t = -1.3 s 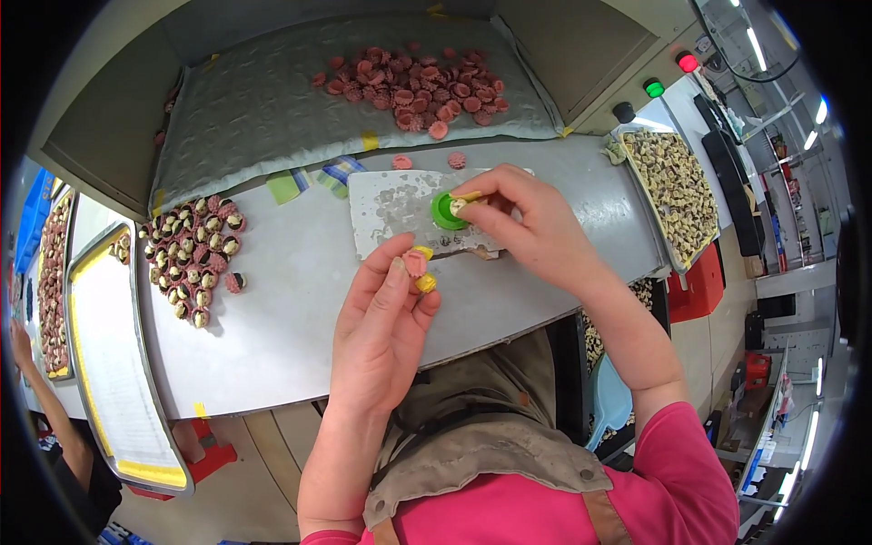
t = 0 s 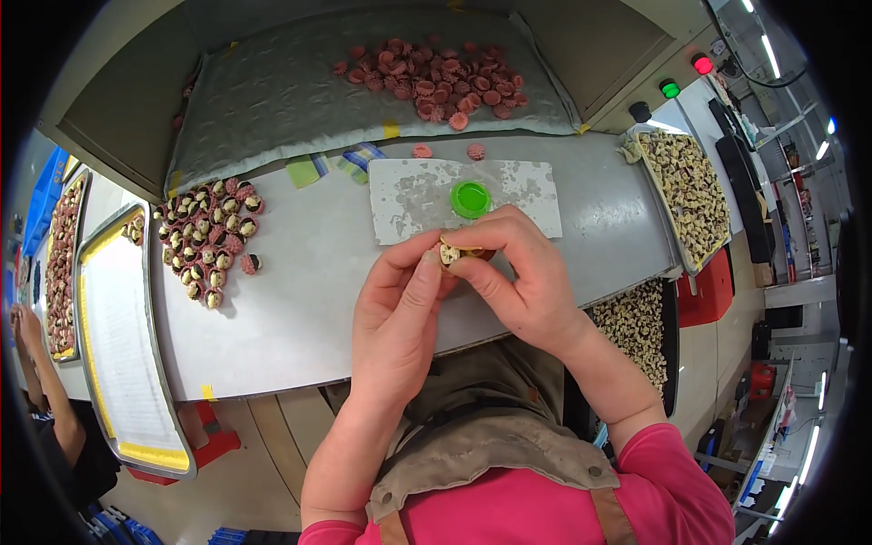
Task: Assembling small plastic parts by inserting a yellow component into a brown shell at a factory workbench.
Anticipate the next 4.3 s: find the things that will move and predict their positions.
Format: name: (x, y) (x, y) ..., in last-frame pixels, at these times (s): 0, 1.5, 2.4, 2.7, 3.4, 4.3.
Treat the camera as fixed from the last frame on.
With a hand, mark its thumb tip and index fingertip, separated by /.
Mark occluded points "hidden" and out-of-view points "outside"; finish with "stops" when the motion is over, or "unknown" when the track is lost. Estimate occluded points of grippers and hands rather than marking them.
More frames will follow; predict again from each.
cream and brown plastic insert: (450, 253) (412, 323) (119, 223) hidden hidden hidden
pinkish-brown fluted shell: (446, 264) (404, 328) hidden hidden hidden hidden
left hand: (422, 261)/(432, 231) (391, 323)/(385, 286) (115, 240)/(109, 225) (119, 218)/(111, 190) (477, 169)/(459, 148) (465, 107)/(457, 99)
right hand: (460, 266)/(460, 238) (535, 374)/(526, 327) unknown

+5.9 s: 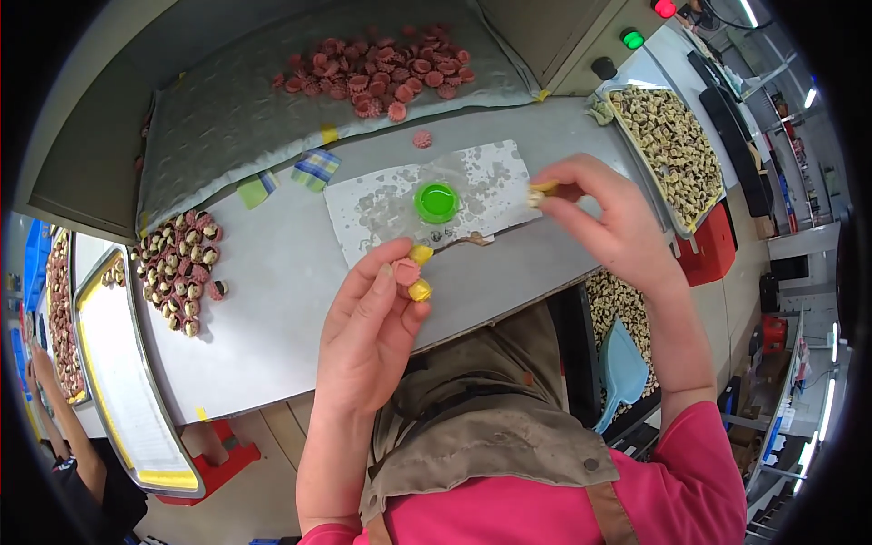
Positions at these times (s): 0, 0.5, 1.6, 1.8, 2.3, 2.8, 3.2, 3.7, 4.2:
cream and brown plastic insert: (535, 199) (434, 199) (406, 271) (410, 268) (427, 269) (476, 295) (489, 287) (490, 294) (472, 276)
pinkish-brown fluted shell: (405, 271) (410, 260) (398, 279) (403, 276) (419, 279) (454, 292) (462, 292) (462, 287) (462, 281)
left hand: (383, 276)/(396, 235) (396, 261)/(381, 222) (374, 268)/(398, 237) (383, 272)/(405, 240) (402, 281)/(408, 242) (447, 283)/(435, 233) (474, 276)/(450, 221) (496, 290)/(460, 232) (472, 271)/(455, 226)
right hand: (554, 207)/(545, 186) (451, 203)/(441, 189) (428, 279)/(416, 252) (432, 277)/(421, 251) (445, 285)/(444, 253) (483, 327)/(451, 263) (487, 312)/(469, 269) (478, 320)/(477, 276) (485, 295)/(483, 263)

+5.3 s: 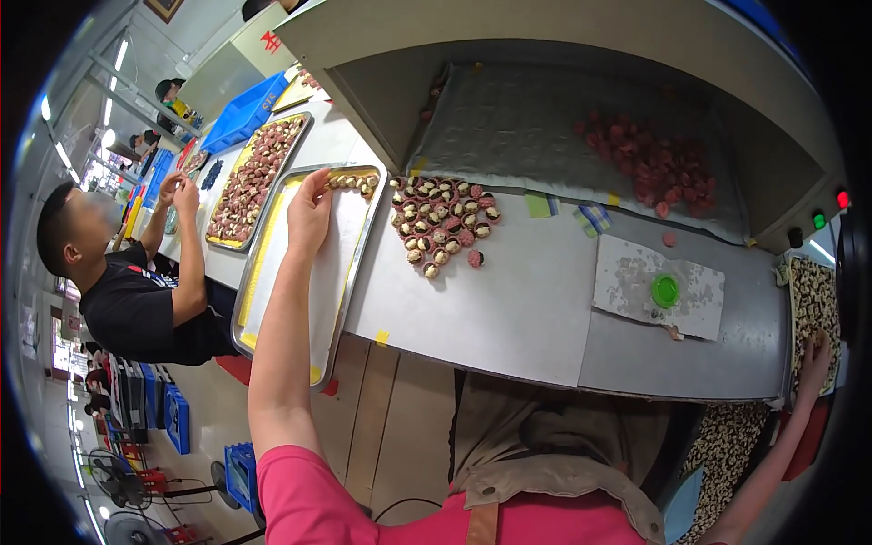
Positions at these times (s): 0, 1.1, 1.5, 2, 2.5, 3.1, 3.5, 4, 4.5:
cream and brown plastic insert: hidden (794, 307) (743, 310) (732, 310) (666, 266) (661, 272) (663, 272) (645, 297) (640, 300)
pinkish-brown fluted shell: (669, 238) (638, 280) (623, 297) (617, 300) (615, 300) (619, 300) (619, 301) stops
left hand: (330, 190)/(328, 170) (676, 224)/(676, 212) (643, 299)/(645, 277) (617, 292)/(629, 279) (624, 287)/(625, 271) (621, 290)/(631, 276) (619, 294)/(629, 278) (623, 295)/(634, 283) (625, 309)/(629, 288)
right hand: (815, 340)/(822, 331) (792, 316)/(797, 302) (745, 319)/(747, 299) (738, 316)/(738, 306) (670, 273)/(674, 262) (669, 280)/(671, 269) (670, 281)/(671, 269) (652, 309)/(654, 288) (641, 312)/(651, 297)

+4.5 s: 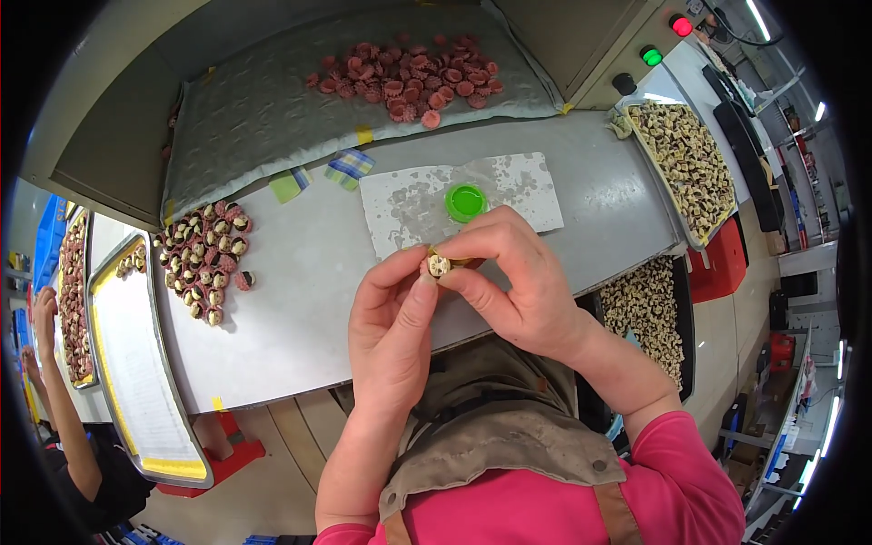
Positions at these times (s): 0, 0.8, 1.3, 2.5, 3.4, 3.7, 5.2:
cream and brown plastic insert: (439, 266) (506, 285) (503, 292) (99, 294) hidden hidden hidden
pinkish-brown fluted shell: (432, 270) (498, 282) (495, 288) hidden hidden hidden hidden
cream and brown plastic insert: hidden hidden hidden hidden (636, 183) (613, 195) (461, 200)
pinkish-brown fluted shell: (431, 119) (431, 119) (431, 119) (431, 119) (426, 121) (432, 137) (432, 137)
left hand: (423, 287)/(417, 252) (487, 287)/(469, 229) (484, 297)/(475, 234) (93, 299)/(91, 284) (417, 111)/(405, 99) (366, 112)/(355, 105) (406, 259)/(412, 224)
right hand: (448, 282)/(451, 256) (506, 312)/(481, 277) (496, 321)/(482, 283) (701, 181)/(702, 166) (644, 193)/(641, 174) (615, 207)/(611, 186) (477, 207)/(469, 188)

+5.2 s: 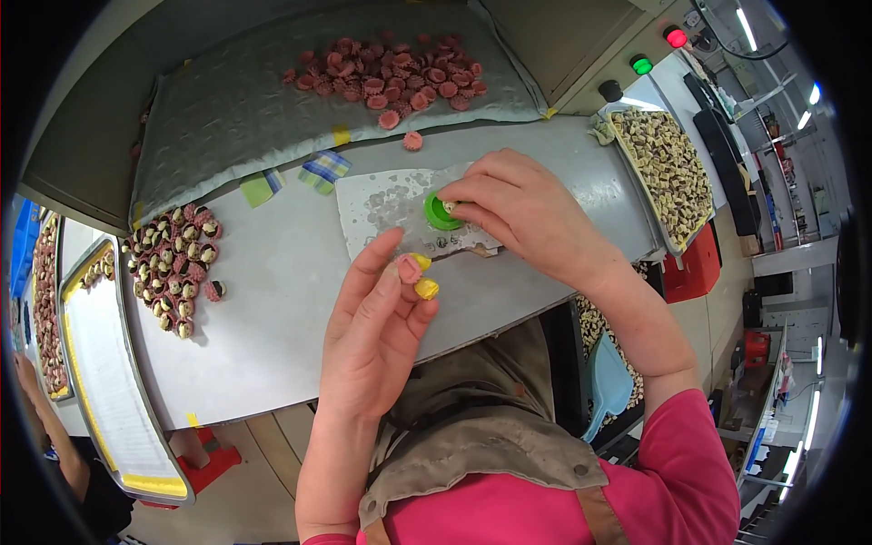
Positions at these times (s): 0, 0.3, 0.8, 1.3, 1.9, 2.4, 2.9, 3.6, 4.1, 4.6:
cream and brown plastic insert: (450, 207) (443, 213) (450, 204) (446, 263) (434, 273) (452, 280) (483, 276) (526, 303) (523, 291) (545, 276)
pinkish-brown fluted shell: (409, 268) (413, 275) (419, 275) (422, 274) (424, 274) (443, 282) (474, 280) (519, 293) (516, 286) (540, 267)
left hand: (391, 274)/(396, 233) (394, 275)/(393, 230) (397, 279)/(401, 237) (402, 280)/(424, 245) (403, 284)/(421, 251) (427, 299)/(422, 262) (457, 280)/(469, 252) (511, 296)/(486, 233) (512, 283)/(483, 228) (537, 271)/(513, 219)
right hand: (467, 216)/(459, 195) (459, 218)/(451, 199) (465, 215)/(458, 196) (475, 260)/(459, 235) (446, 288)/(447, 265) (468, 288)/(466, 263) (496, 293)/(499, 267) (535, 319)/(518, 259) (521, 320)/(500, 275) (544, 298)/(561, 259)

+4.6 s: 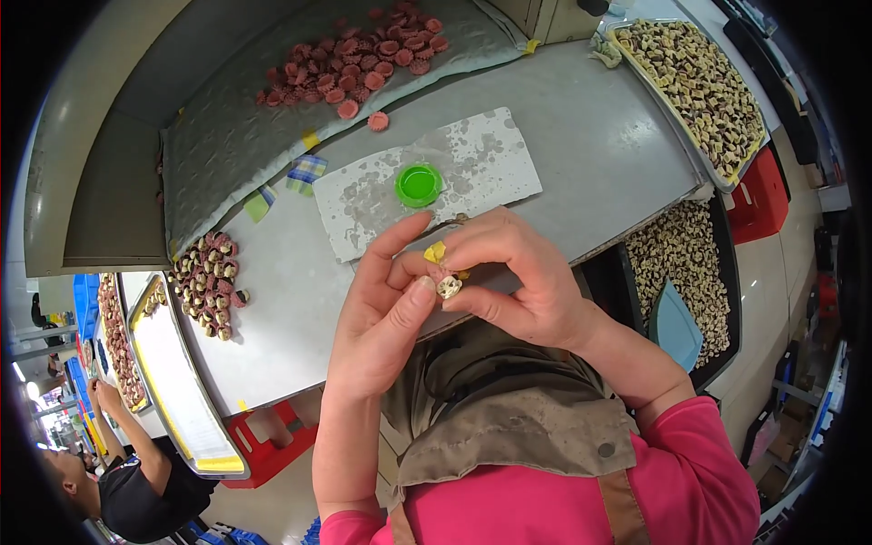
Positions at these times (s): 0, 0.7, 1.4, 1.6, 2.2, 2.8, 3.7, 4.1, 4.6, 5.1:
cream and brown plastic insert: (448, 286) (113, 375) (130, 337) hidden hidden hidden hidden hidden hidden hidden
cream and brown plastic insert: hidden hidden hidden hidden (616, 171) (557, 184) (356, 220) (350, 222) (349, 227) (363, 221)
pinkish-brown fluted shell: (347, 109) (347, 109) (347, 109) (347, 109) (346, 193) (351, 290) (341, 283) stops
left hand: (424, 286)/(419, 219) (116, 374)/(111, 365) (133, 338)/(123, 329) (129, 339)/(117, 332) (304, 132)/(302, 116) (349, 309)/(332, 268) (293, 304)/(304, 268) (287, 305)/(306, 267) (295, 305)/(312, 262) (292, 307)/(310, 273)
right hand: (451, 311)/(456, 266) (742, 131)/(744, 108) (748, 136)/(744, 114) (752, 146)/(748, 123) (625, 182)/(619, 157) (570, 202)/(561, 166) (379, 224)/(363, 203) (367, 227)/(350, 211) (366, 231)/(351, 217) (379, 225)/(367, 208)

